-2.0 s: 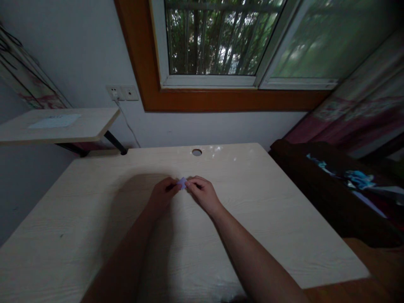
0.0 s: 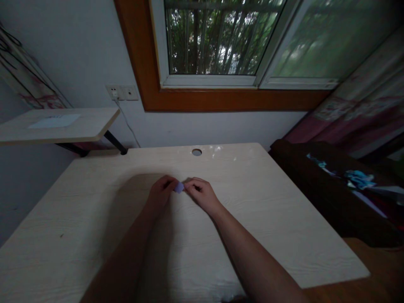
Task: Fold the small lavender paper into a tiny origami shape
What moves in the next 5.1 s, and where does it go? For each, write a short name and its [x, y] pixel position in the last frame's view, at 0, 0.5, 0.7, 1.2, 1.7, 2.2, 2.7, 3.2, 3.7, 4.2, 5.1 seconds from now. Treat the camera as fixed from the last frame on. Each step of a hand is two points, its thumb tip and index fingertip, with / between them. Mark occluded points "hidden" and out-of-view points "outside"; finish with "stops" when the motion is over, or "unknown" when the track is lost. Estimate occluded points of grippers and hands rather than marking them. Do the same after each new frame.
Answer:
left hand: [177, 183]/[177, 186] [176, 181]/[177, 176] [178, 183]/[179, 180] [182, 188]/[180, 191] [176, 182]/[177, 186] [175, 181]/[176, 185] [178, 185]/[178, 191] [178, 184]/[178, 189] [178, 184]/[178, 190] [178, 184]/[179, 191] [180, 186]/[177, 178]
right hand: [186, 186]/[184, 190] [184, 187]/[183, 189] [186, 185]/[185, 187] [187, 184]/[185, 184] [187, 185]/[189, 182] [184, 189]/[189, 182] [186, 186]/[187, 179] [187, 185]/[186, 178] [190, 183]/[187, 178] [189, 183]/[187, 178] [187, 187]/[185, 185]

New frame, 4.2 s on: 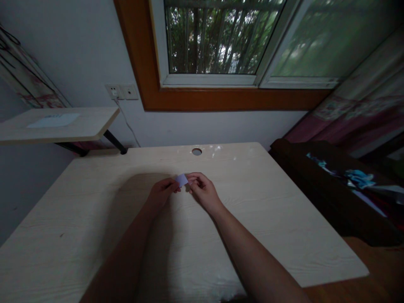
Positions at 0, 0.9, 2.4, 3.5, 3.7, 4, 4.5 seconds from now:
left hand: [178, 184]/[179, 190] [180, 185]/[177, 178] [180, 188]/[179, 186] [183, 190]/[181, 187] [183, 189]/[182, 187] [183, 188]/[180, 185] [181, 188]/[179, 185]

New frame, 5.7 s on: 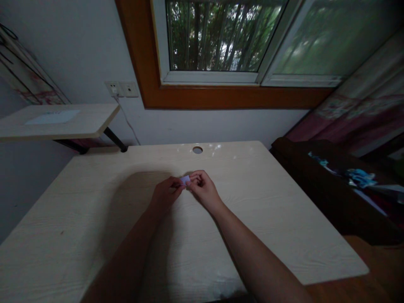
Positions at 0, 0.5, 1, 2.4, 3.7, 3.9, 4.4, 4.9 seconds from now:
left hand: [183, 187]/[181, 185] [183, 187]/[181, 185] [183, 186]/[181, 185] [183, 187]/[179, 177] stops

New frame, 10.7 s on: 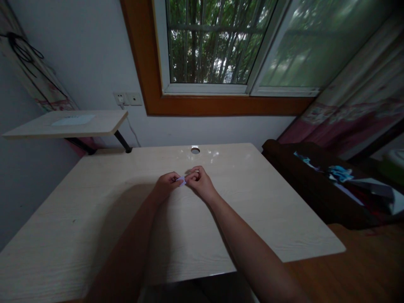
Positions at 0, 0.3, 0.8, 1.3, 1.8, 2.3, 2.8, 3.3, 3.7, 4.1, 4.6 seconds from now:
right hand: [187, 180]/[191, 173] [187, 179]/[192, 172] [186, 178]/[191, 171] [187, 179]/[189, 172] [187, 181]/[186, 181] [188, 183]/[186, 184] [187, 182]/[186, 183] [190, 182]/[188, 181] [189, 182]/[186, 183] [191, 181]/[189, 181] [188, 183]/[186, 185]

